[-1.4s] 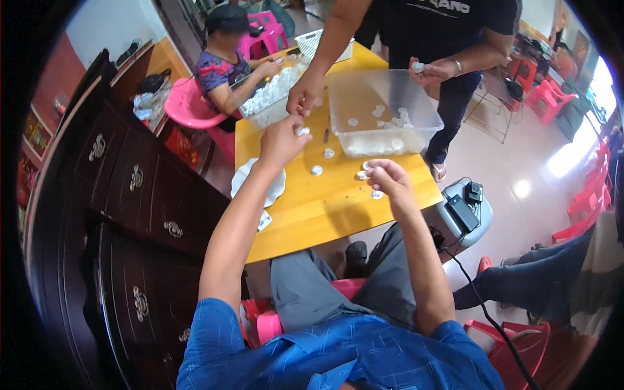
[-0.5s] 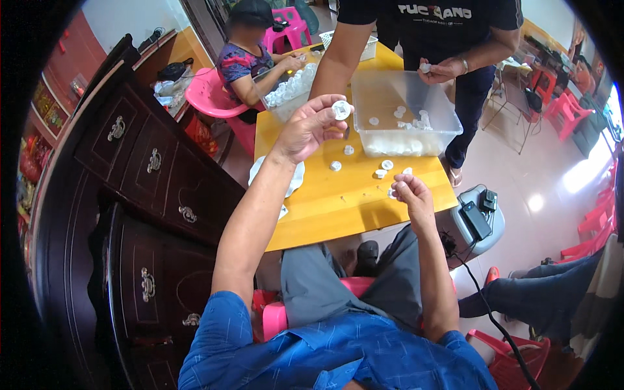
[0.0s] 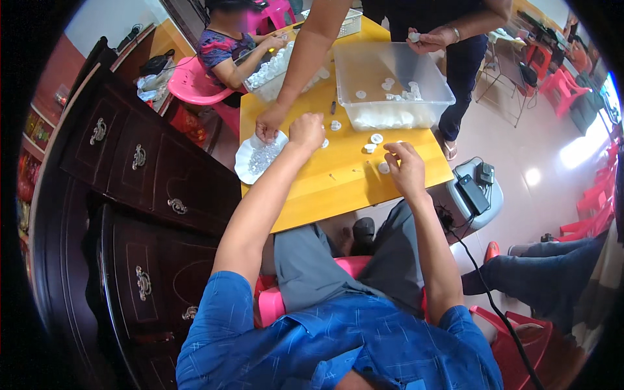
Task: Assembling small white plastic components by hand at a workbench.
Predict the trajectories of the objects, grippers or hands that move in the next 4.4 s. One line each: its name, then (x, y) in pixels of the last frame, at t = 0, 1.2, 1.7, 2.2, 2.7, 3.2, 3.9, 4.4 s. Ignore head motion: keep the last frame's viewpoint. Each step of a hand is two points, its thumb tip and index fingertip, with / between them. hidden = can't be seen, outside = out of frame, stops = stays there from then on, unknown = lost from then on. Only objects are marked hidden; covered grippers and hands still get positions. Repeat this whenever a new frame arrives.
small white plastic component: (383, 168) (390, 171) (385, 195) (376, 201) (371, 206) (372, 207) (372, 208) (370, 217)
left hand: (320, 128)/(319, 124) (358, 172)/(356, 169) (350, 179)/(349, 178) (355, 202)/(360, 198) (361, 201)/(362, 200) (364, 203)/(365, 202) (366, 204)/(363, 202) (369, 204)/(367, 206)
right hand: (388, 157)/(389, 148) (394, 172)/(395, 165) (386, 198)/(388, 186) (381, 206)/(378, 189) (376, 208)/(368, 193) (377, 209)/(370, 194) (377, 211)/(370, 196) (377, 216)/(370, 203)

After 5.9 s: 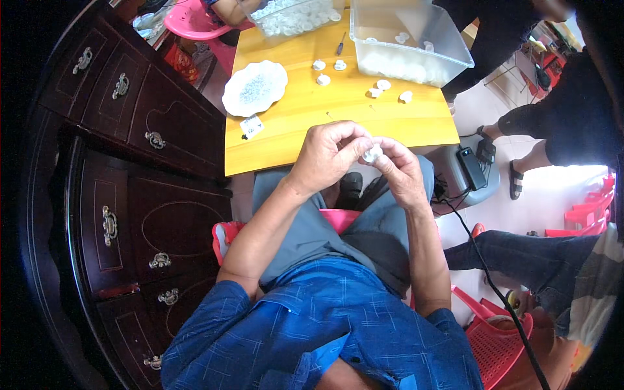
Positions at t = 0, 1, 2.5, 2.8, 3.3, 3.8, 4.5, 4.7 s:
small white plastic component: (406, 97) (406, 97) (406, 97) (406, 97) (406, 97) (401, 96) (396, 131) (392, 131)
small white plastic component: (371, 153) (374, 153) (370, 154) (365, 157) (318, 100) (315, 83) stops
left hand: (368, 142)/(369, 145) (371, 141)/(368, 144) (366, 143)/(366, 145) (363, 148)/(362, 148) (318, 99)/(314, 98) (314, 84)/(314, 79) (327, 115)/(325, 114) (328, 118)/(327, 117)
right hand: (376, 157)/(368, 142) (376, 158)/(371, 142) (374, 152)/(367, 143) (369, 155)/(363, 146) (401, 120)/(406, 100) (406, 101)/(403, 95) (410, 126)/(394, 126) (407, 127)/(391, 125)

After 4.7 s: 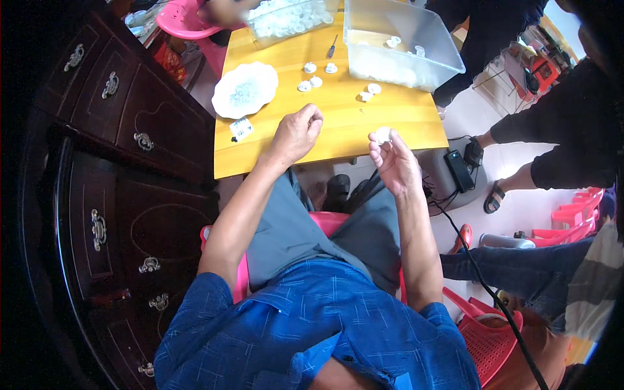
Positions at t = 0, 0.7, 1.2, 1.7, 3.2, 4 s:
small white plastic component: (382, 136) (343, 112) (333, 93) stops
small white plastic component: (366, 97) (366, 97) (366, 97) (367, 98) (353, 143) (353, 143)
left hand: (318, 122)/(317, 120) (300, 127)/(304, 130) (295, 139)/(300, 137) (294, 139)/(299, 139) (344, 136)/(344, 138) (344, 136)/(341, 134)
right hand: (396, 131)/(380, 129) (344, 109)/(344, 105) (336, 90)/(339, 82) (369, 100)/(370, 95) (355, 150)/(351, 130) (353, 149)/(349, 130)

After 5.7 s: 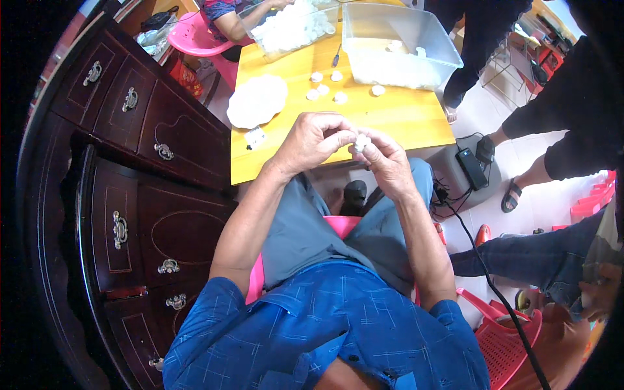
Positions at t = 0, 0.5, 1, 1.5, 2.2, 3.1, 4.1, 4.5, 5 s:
small white plastic component: (362, 142) (362, 142) (366, 138) (375, 134) (371, 134) (371, 140) (328, 125) (323, 102) (321, 92)
left hand: (351, 136)/(353, 138) (353, 137)/(353, 136) (360, 128)/(360, 128) (367, 119)/(369, 117) (361, 122)/(360, 123) (365, 134)/(364, 132) (326, 122)/(321, 125) (320, 99)/(318, 97) (320, 127)/(319, 121)
right hand: (365, 143)/(356, 134) (369, 143)/(360, 133) (376, 137)/(358, 128) (381, 134)/(369, 120) (374, 139)/(371, 125) (380, 138)/(365, 128) (369, 133)/(373, 117) (380, 99)/(374, 88) (382, 94)/(380, 90)

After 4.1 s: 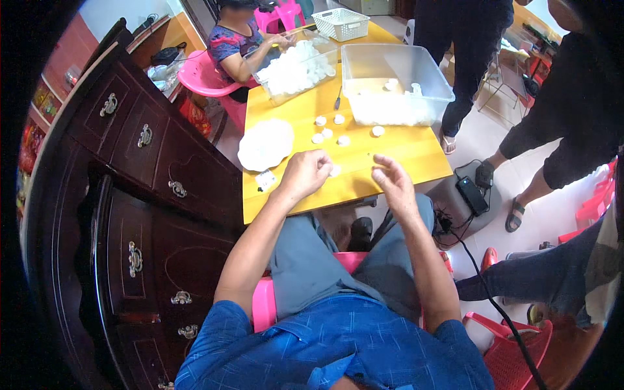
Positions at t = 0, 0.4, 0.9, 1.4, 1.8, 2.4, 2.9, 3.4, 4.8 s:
small white plastic component: (334, 170) (331, 148) (326, 134) stops
small white plastic component: (377, 131) (377, 130) (382, 125) (396, 162) (392, 171) (383, 171) (376, 175) stops
tiny metal spring: hidden hidden hidden (370, 154) (372, 156) (369, 162) (366, 169) hidden hidden
left hand: (332, 165)/(329, 167) (326, 142)/(324, 140) (327, 168)/(326, 163) (338, 158)/(336, 142) (372, 157)/(372, 153) (353, 165)/(353, 164) (360, 171)/(363, 169) (365, 169)/(365, 169) (363, 168)/(367, 163)
right hand: (373, 173)/(376, 157) (382, 139)/(375, 128) (383, 134)/(382, 129) (403, 159)/(401, 155) (396, 172)/(392, 162) (385, 176)/(382, 163) (378, 177)/(375, 166) (373, 180)/(369, 170) (373, 182)/(369, 173)

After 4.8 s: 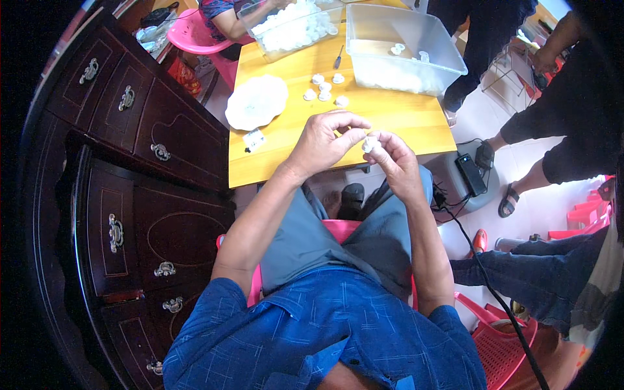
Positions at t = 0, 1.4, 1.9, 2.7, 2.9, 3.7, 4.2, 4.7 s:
small white plastic component: (341, 101) (341, 101) (336, 86) (333, 80) stops
small white plastic component: (371, 144) (319, 93) (322, 81) stops
clear plastic bin: (402, 52) (402, 52) (402, 52) (401, 45) (403, 43) (414, 54) (406, 49) (406, 48)
handful of white plastic components: hidden hidden hidden hidden hidden (421, 88) (404, 85) (404, 82)
left hand: (363, 132)/(367, 127) (321, 99)/(322, 94) (348, 113)/(341, 94) (373, 70)/(378, 46) (371, 72)/(373, 76) (374, 116)/(373, 114) (376, 108)/(374, 108) (374, 104)/(372, 107)
right hand: (372, 149)/(368, 139) (388, 141)/(387, 128) (389, 142)/(388, 129) (430, 52)/(431, 50) (430, 62)/(430, 61) (417, 61)/(428, 48) (395, 87)/(408, 79) (399, 86)/(406, 79)

